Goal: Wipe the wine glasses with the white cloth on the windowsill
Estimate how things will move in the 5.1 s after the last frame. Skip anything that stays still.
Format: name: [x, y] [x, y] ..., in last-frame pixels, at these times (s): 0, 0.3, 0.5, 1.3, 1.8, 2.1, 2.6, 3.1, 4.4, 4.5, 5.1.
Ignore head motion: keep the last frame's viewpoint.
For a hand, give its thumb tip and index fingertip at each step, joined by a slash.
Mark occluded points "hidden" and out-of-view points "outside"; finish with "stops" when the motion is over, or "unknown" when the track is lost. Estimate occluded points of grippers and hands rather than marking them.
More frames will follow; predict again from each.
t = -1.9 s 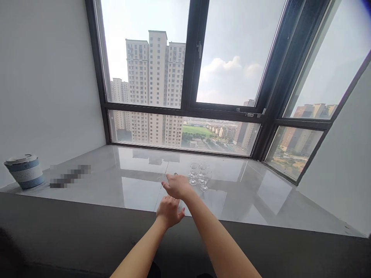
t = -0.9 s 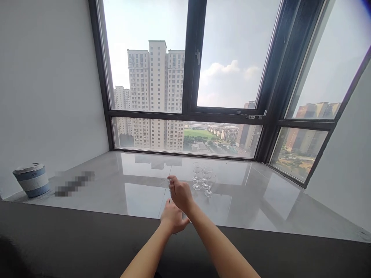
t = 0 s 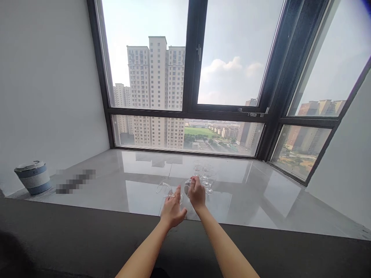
white cloth: [190, 185] [183, 195] [183, 196] [231, 200] stops
clear wine glass: [165, 191] [163, 193] [164, 192] [170, 189] [190, 183] [197, 181] [198, 179] hidden hidden hidden hidden
left hand: [183, 209]/[179, 186] [185, 208]/[178, 185] [184, 208]/[180, 186] [186, 208]/[185, 192] [201, 203]/[198, 190] [208, 197]/[202, 187] stops
right hand: [194, 178]/[191, 179] [184, 185]/[183, 185] [185, 185]/[184, 184] [231, 205]/[230, 195] [233, 205]/[230, 196] [233, 204]/[230, 196] [232, 204]/[230, 198] [232, 204]/[231, 201] stops

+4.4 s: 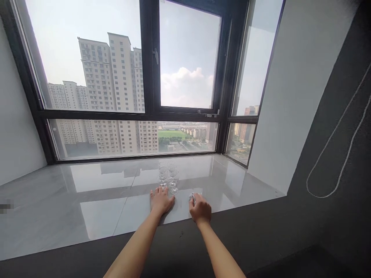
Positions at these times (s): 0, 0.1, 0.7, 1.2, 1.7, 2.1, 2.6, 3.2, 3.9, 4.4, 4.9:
clear wine glass: hidden hidden hidden hidden hidden hidden hidden hidden [128, 181] [97, 186] [94, 186]
clear wine glass: [163, 175] [163, 175] [163, 175] [163, 175] [163, 175] [163, 175] [164, 176] [163, 177] [132, 175] [103, 179] [101, 180]
left hand: [173, 195]/[167, 188] [173, 195]/[167, 187] [173, 195]/[167, 188] [173, 195]/[168, 188] [173, 195]/[167, 188] [174, 195]/[167, 188] [173, 195]/[167, 188] [173, 195]/[167, 188] [143, 194]/[137, 189] [115, 197]/[110, 192] [108, 199]/[107, 194]

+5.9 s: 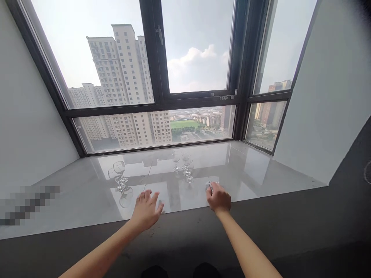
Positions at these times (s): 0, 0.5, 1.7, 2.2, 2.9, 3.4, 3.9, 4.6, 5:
clear wine glass: [189, 168] [189, 168] [188, 163] [186, 165] [157, 168] [137, 170] [134, 168] stops
left hand: [161, 204]/[158, 194] [198, 181]/[193, 174] [199, 177]/[193, 170] [197, 178]/[191, 173] [166, 185]/[163, 179] [147, 182]/[143, 179] [142, 185]/[140, 179] stops

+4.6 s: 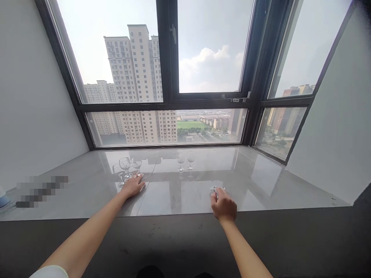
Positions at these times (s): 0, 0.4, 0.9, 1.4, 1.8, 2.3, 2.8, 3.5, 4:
clear wine glass: [180, 160] [180, 160] [180, 160] [180, 160] [180, 160] [182, 157] [185, 160] [187, 161] [174, 167]
clear wine glass: [190, 159] [190, 159] [190, 159] [190, 159] [190, 159] [190, 159] [190, 158] [191, 159] [180, 165]
left hand: [143, 182]/[141, 175] [145, 184]/[143, 176] [151, 193]/[147, 189] [188, 176]/[184, 169] [193, 172]/[186, 167] [186, 170]/[185, 172] [190, 176]/[191, 172] [195, 176]/[194, 170] [183, 185]/[183, 177]

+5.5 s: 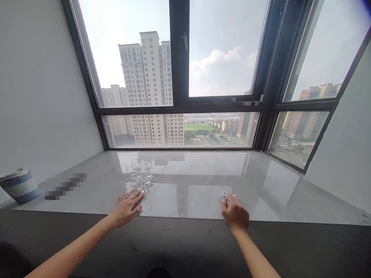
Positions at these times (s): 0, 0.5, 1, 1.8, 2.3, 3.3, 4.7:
clear wine glass: [131, 184] [123, 184] stops
clear wine glass: [143, 181] [141, 182] [141, 182] [141, 182] [141, 182] [144, 181] [165, 183]
left hand: [142, 206]/[145, 193] [132, 203]/[137, 194] [135, 193]/[137, 188] [135, 204]/[135, 195] [132, 199]/[131, 192] [149, 196]/[151, 192] [173, 205]/[172, 198]
right hand: [226, 200]/[226, 200] [226, 200]/[226, 200] [226, 200]/[226, 200] [226, 200]/[226, 199] [226, 199]/[226, 199] [226, 200]/[226, 200] [229, 202]/[234, 193]

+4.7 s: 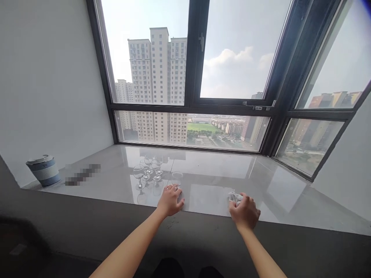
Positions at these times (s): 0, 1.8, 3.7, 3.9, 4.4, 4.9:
right hand: [237, 200]/[242, 193] [165, 177]/[172, 158] [166, 177]/[171, 162] [165, 177]/[171, 164] [164, 172]/[172, 159] [173, 166]/[175, 159]

